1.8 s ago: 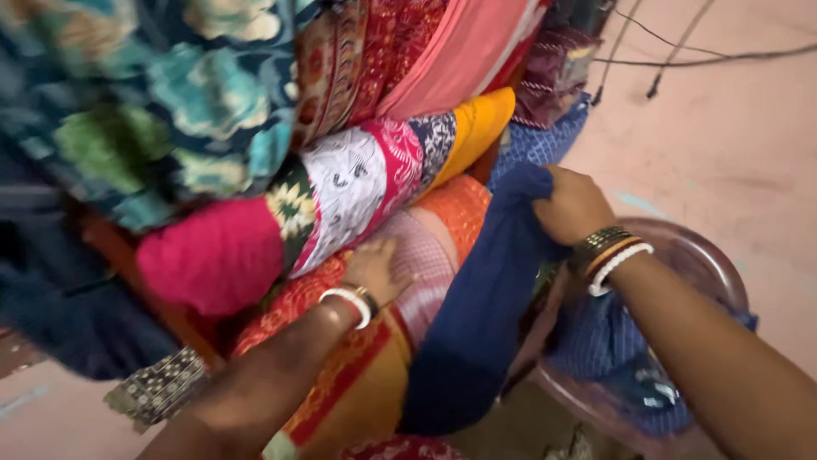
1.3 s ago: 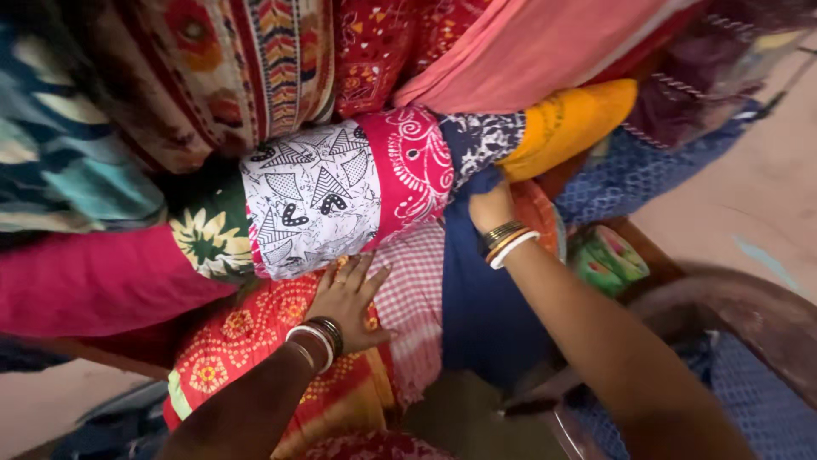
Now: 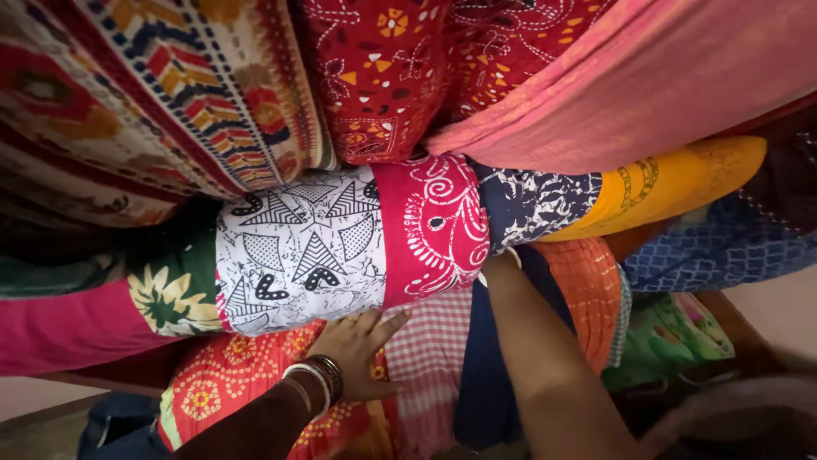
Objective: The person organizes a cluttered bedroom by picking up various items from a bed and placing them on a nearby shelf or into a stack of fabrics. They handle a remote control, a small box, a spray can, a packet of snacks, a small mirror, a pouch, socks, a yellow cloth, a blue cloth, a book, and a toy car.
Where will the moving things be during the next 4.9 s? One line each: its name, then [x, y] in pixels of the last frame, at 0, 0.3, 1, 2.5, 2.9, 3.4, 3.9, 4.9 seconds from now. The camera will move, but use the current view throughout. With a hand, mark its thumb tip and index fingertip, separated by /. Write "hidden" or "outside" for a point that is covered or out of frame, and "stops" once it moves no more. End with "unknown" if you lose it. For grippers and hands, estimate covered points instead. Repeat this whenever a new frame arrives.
navy blue cloth: [495, 358] [505, 369] [509, 390] hidden hidden hidden hidden hidden
right hand: [454, 224]/[463, 202] [476, 275]/[488, 251] outside unknown

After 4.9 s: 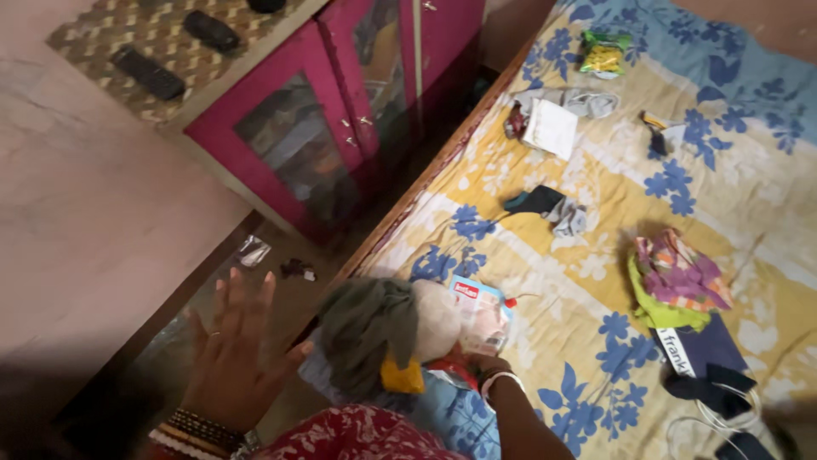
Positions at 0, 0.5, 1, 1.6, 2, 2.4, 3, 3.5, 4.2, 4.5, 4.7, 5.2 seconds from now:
tomato ketchup pouch: [475, 330] [526, 322] [443, 207] [143, 48] outside outside [97, 2] [97, 2] hidden hidden hidden hidden
pink floral and lime-yellow cloth bundle: [677, 279] [677, 279] [677, 279] [677, 279] [677, 279] [677, 279] [677, 279] [677, 279] [677, 279] [677, 279] [677, 279] [668, 240]
left hand: [308, 344]/[266, 274] [365, 316]/[332, 242] [407, 256]/[389, 209] [120, 54]/[115, 32] outside [91, 1]/[100, 3] [43, 21]/outside [139, 147]/[111, 83] [324, 195]/[316, 132] [425, 229]/[418, 175] [449, 240]/[445, 192] [462, 234]/[465, 177]
right hand: [464, 349]/[458, 351] [530, 335]/[533, 341] [462, 250]/[467, 245] [127, 168]/[102, 102] [263, 170]/[283, 123] [363, 207]/[390, 176] [423, 231]/[461, 214] [432, 282]/[477, 273] [561, 367]/[613, 365] [622, 378]/[672, 371] [634, 368]/[685, 363] [611, 285]/[675, 251]

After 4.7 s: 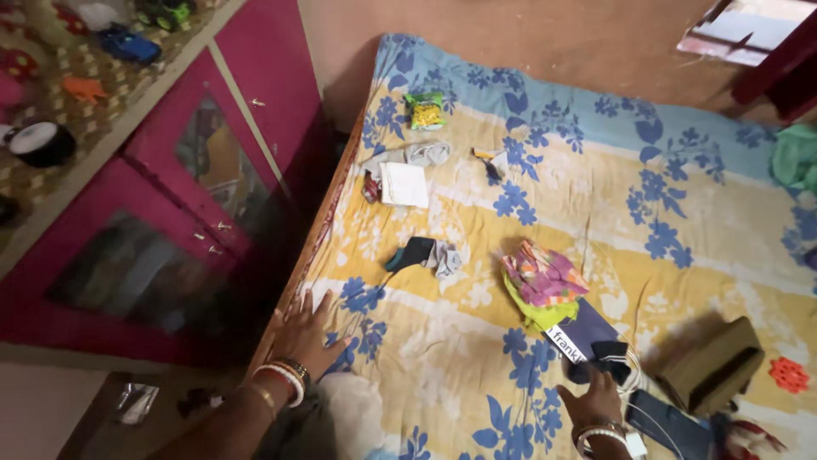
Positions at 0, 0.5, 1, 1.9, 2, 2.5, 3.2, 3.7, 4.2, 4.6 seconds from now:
pink floral and lime-yellow cloth bundle: [543, 281] [539, 275] [542, 264] [511, 273] [496, 305] [471, 277] stops
bunch of black and grey socks: [425, 256] [425, 256] [425, 256] [425, 256] [425, 256] [415, 246] [454, 242] [485, 286] [481, 287] hidden
left hand: [345, 342]/[325, 291] [360, 320]/[345, 257] [362, 317]/[344, 251] [364, 318]/[347, 251] [366, 317]/[348, 251] [367, 316]/[349, 250] [365, 316]/[346, 251] [369, 314]/[350, 249] stops
right hand: [554, 387]/[589, 364] [509, 318]/[547, 269] [544, 276]/[556, 255] [492, 307]/[508, 286] [463, 331]/[484, 305] [419, 252]/[453, 239] [469, 263]/[485, 229] [472, 312]/[501, 294] [442, 198]/[453, 181] [409, 185]/[413, 166]

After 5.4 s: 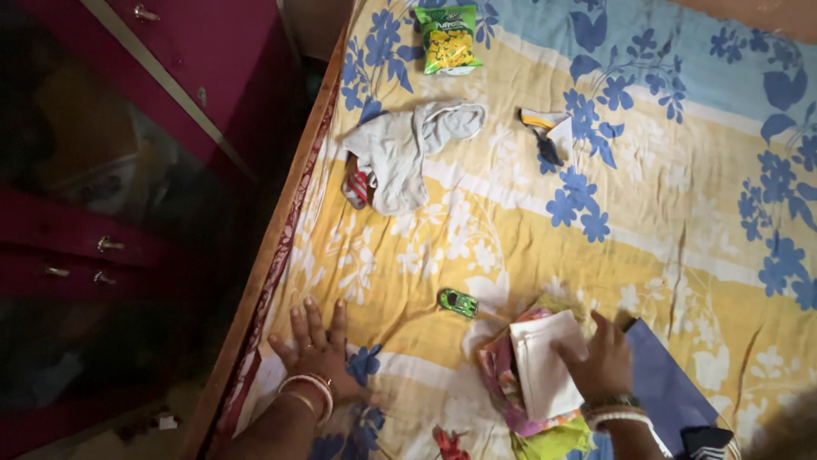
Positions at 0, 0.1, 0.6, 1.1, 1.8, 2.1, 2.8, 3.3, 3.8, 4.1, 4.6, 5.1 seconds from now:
grey sock with yellow stripe and navy toe: [549, 134] [549, 134] [555, 128] [508, 122] [404, 159] [408, 156] [628, 296] [626, 395] [548, 411] [547, 406] [556, 426] [603, 407]
light grey garment with red trim: [406, 147] [406, 147] [406, 147] [406, 147] [406, 147] [419, 133] [666, 333] [622, 395] [572, 386] [571, 390] [562, 394] [627, 449]
left hand: [375, 391]/[336, 301] [386, 364]/[337, 300] [382, 355]/[345, 298] [380, 356]/[344, 298] [379, 362]/[342, 303] [380, 363]/[344, 304] [389, 347]/[351, 294] [380, 349]/[347, 296] stops
right hand: [560, 340]/[597, 308] [554, 303]/[583, 275] [541, 172]/[548, 154] [539, 99]/[560, 66] [389, 216]/[405, 170] [413, 195]/[413, 178] [724, 308]/[714, 303] [556, 415]/[564, 402] [594, 402]/[641, 392] [584, 400]/[631, 392] [570, 412]/[595, 363] [657, 450]/[651, 436]

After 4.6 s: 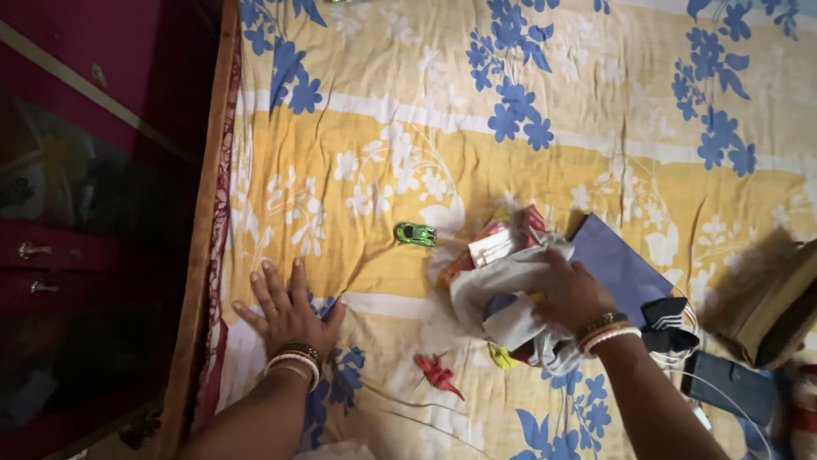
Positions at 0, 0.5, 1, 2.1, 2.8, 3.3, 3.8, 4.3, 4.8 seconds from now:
grey sock with yellow stripe and navy toe: [517, 317] [551, 284] [520, 265] [520, 265] [520, 265] hidden hidden hidden hidden
light grey garment with red trim: [517, 287] [579, 313] [528, 300] [528, 300] [528, 300] hidden hidden hidden hidden
green toy car: [415, 234] [415, 234] [415, 234] [412, 242] [412, 454] outside outside outside outside
left hand: [342, 304]/[295, 261] [344, 302]/[296, 261] [343, 304]/[294, 264] [352, 313]/[302, 273] [361, 336]/[396, 329] outside unknown
right hand: [536, 305]/[548, 254] [613, 310]/[608, 302] [556, 304]/[578, 290] [414, 250]/[420, 236] [419, 444]/[392, 404] outside outside outside outside

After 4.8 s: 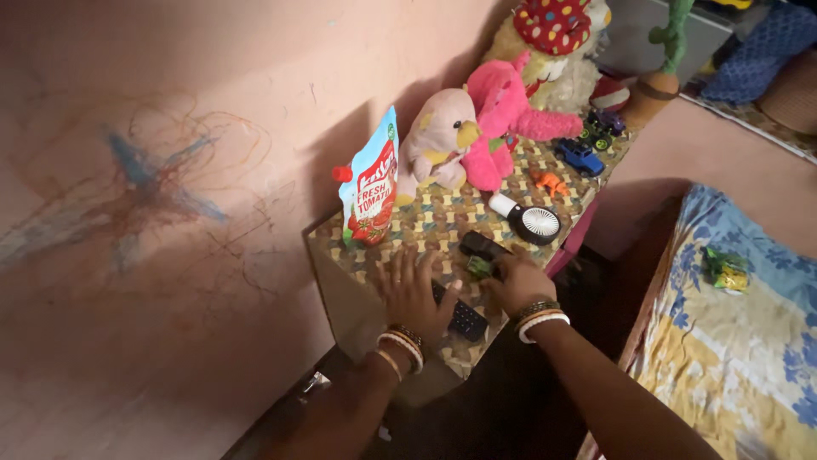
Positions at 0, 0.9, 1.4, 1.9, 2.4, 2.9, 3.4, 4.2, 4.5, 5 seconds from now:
green toy car: [481, 267] [461, 274] [461, 274] [461, 274] [461, 274] [461, 274] [461, 274] [461, 274] hidden hidden
red toy dinosaur: hidden hidden [535, 178] [535, 176] [536, 180] [543, 191] [526, 202] [526, 202] [526, 202] hidden
left hand: [456, 284]/[429, 250] [451, 282]/[429, 253] [451, 282]/[424, 250] [453, 285]/[427, 253] [453, 283]/[426, 256] [452, 282]/[429, 256] [446, 277]/[424, 247] [538, 381]/[518, 323] outside/[653, 422] outside
right hand: [486, 284]/[498, 265] [485, 266]/[503, 260] [549, 202]/[554, 181] [549, 170]/[548, 170] [539, 193]/[546, 189] [537, 204]/[545, 201] [613, 260]/[621, 258] outside outside outside

